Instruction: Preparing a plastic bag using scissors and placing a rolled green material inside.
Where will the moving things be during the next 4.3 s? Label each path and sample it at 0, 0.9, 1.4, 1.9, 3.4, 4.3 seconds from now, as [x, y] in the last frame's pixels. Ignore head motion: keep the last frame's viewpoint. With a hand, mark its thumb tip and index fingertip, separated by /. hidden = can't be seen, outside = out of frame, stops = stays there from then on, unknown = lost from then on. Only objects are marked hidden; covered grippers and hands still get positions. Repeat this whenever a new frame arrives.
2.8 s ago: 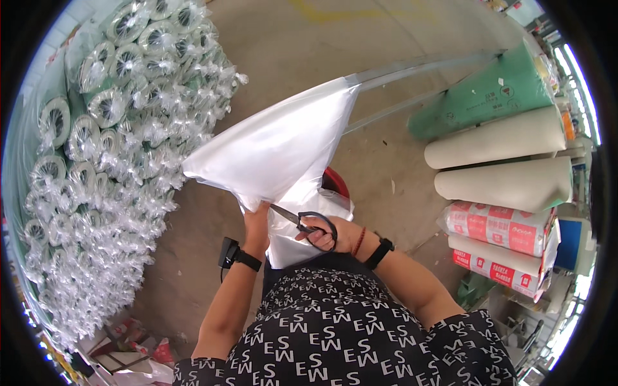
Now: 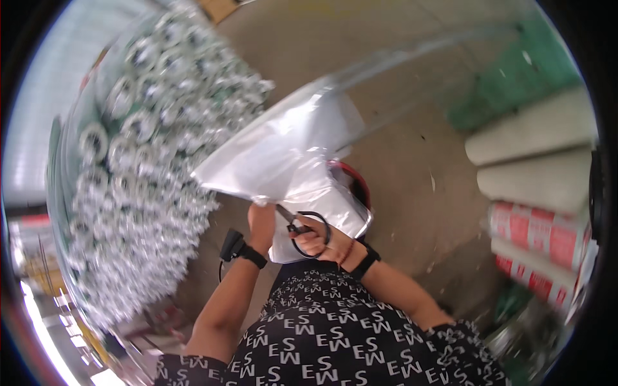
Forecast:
black-handled scissors: [297, 225] [338, 212] [306, 231] [303, 227] [376, 217] [320, 265]
stack of clear plastic bags: [285, 159] [364, 105] [360, 125] [343, 139] [328, 157] [344, 142]
left hand: [272, 201]/[274, 200] [306, 213]/[290, 199] [284, 210]/[276, 200] [280, 209]/[272, 199] [259, 199]/[259, 190] [263, 254]/[266, 240]
right hand: [299, 220]/[294, 239] [334, 212]/[339, 221] [305, 220]/[299, 242] [297, 215]/[301, 233] [380, 227]/[382, 237] [318, 275]/[320, 273]

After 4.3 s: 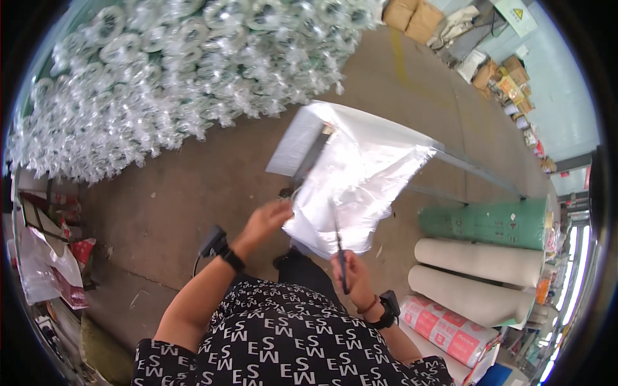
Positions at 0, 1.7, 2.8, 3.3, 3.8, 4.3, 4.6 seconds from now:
black-handled scissors: [341, 254] [109, 277] hidden hidden hidden hidden hidden
stack of clear plastic bags: [352, 174] hidden hidden [363, 180] stops
left hand: [289, 215]/[289, 204] [208, 331]/[207, 328] [115, 292]/[119, 288] [111, 276]/[114, 272] [147, 176]/[147, 175] [152, 217]/[155, 216] [191, 237]/[192, 237]
right hand: [336, 261]/[333, 261] [111, 277]/[115, 267] [66, 269]/[67, 265] [103, 297]/[105, 293] [134, 301]/[135, 298] [177, 305]/[177, 306] [215, 328]/[211, 324]

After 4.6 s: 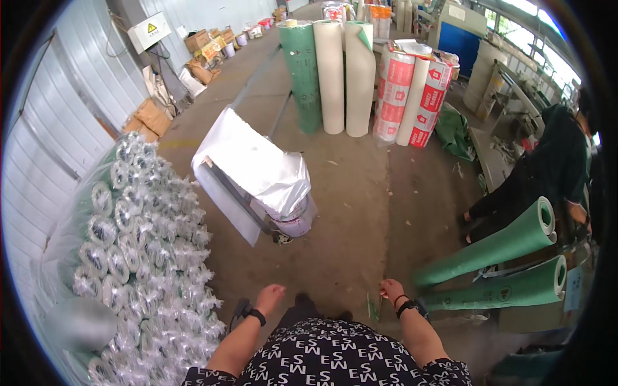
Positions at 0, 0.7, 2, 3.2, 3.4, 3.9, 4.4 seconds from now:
stack of clear plastic bags: [253, 164] [244, 171] [304, 153] [312, 118] stops
clear plastic bag: hidden hidden [290, 188] [284, 176] [282, 173] [287, 175] [294, 169]
left hand: [281, 289]/[283, 291] [276, 211]/[274, 215] [323, 179]/[315, 187] [319, 168]/[310, 174] [322, 165]/[316, 170] [319, 161]/[317, 167] [323, 159]/[322, 165]
right hand: [383, 283]/[380, 288] [346, 306]/[347, 310] [315, 202]/[314, 203] [318, 164]/[317, 169] [306, 156]/[306, 163] [316, 165]/[315, 168] [321, 158]/[319, 162]

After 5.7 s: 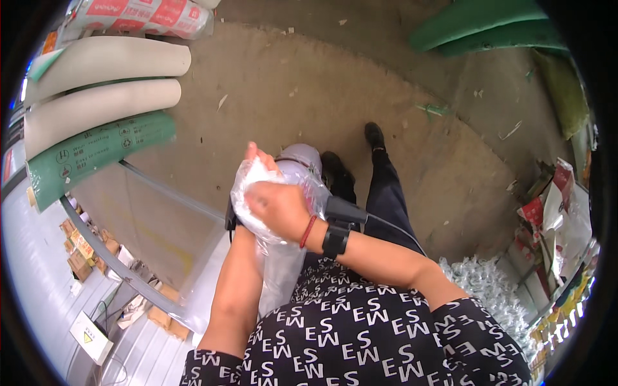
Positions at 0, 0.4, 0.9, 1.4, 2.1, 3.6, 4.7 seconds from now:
clear plastic bag: [278, 246] [295, 220] [289, 276] [326, 308] [391, 340] [542, 173] hidden
rolled green material: [478, 19] [478, 19] [478, 19] [478, 19] [478, 19] hidden [553, 198]
left hand: [254, 143]/[262, 164] [261, 168]/[259, 178] [318, 255]/[331, 244] [410, 299]/[408, 297] [453, 321]/[453, 317] unknown
right hand: [259, 190]/[262, 188] [339, 168]/[334, 164] [369, 275]/[362, 278] [423, 294]/[415, 282] [467, 303]/[465, 300] [577, 218]/[577, 215] unknown

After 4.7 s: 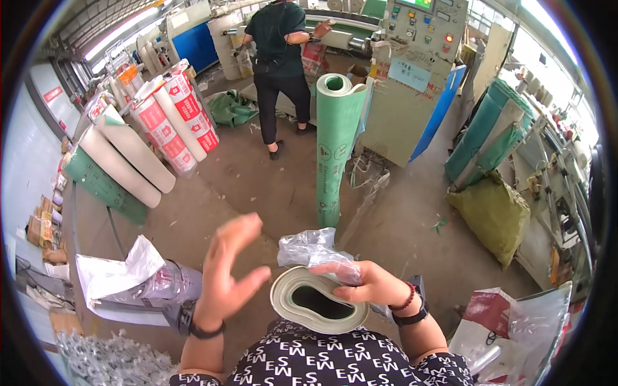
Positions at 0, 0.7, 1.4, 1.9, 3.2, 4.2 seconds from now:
clear plastic bag: [314, 251] [314, 261] [197, 228] [244, 208] [133, 384] [133, 342]
rolled green material: [319, 299] [318, 279] [178, 271] [273, 248] [226, 320] [228, 313]
left hand: [285, 283]/[272, 239] [284, 302]/[282, 295] [275, 289]/[270, 286] [259, 259]/[261, 268] unknown
right hand: [339, 295]/[316, 272] [361, 310]/[354, 306] [302, 289]/[301, 290] [288, 235]/[288, 240] [217, 298]/[201, 235] [103, 301]/[92, 292]

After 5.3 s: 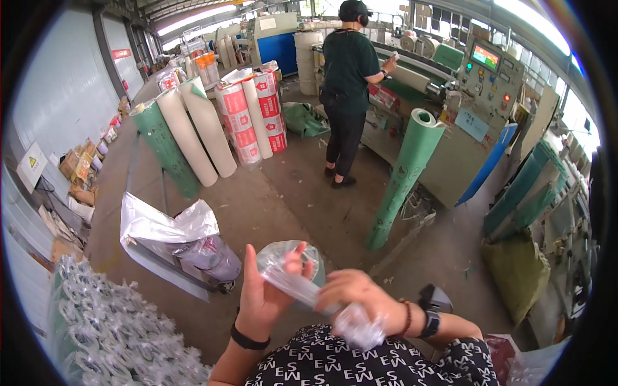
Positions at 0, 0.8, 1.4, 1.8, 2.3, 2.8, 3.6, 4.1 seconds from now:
clear plastic bag: [299, 280] [360, 274] [349, 266] [337, 263] [337, 276] [337, 270] [312, 277] [296, 285]
rolled green material: [293, 267] [358, 283] [358, 295] [348, 287] [341, 286] [338, 277] [312, 284] [294, 294]
left hand: [252, 246]/[299, 246] [340, 280]/[345, 274] [347, 270]/[358, 259] [334, 263]/[339, 252] [323, 261]/[322, 247] [327, 261]/[323, 250] [301, 265]/[295, 218] [293, 269]/[299, 256]
right hand: [332, 330]/[329, 314] [371, 267]/[359, 259] [357, 274]/[358, 259] [344, 263]/[349, 250] [344, 263]/[338, 250] [347, 262]/[340, 252] [315, 282]/[321, 266] [302, 276]/[306, 270]

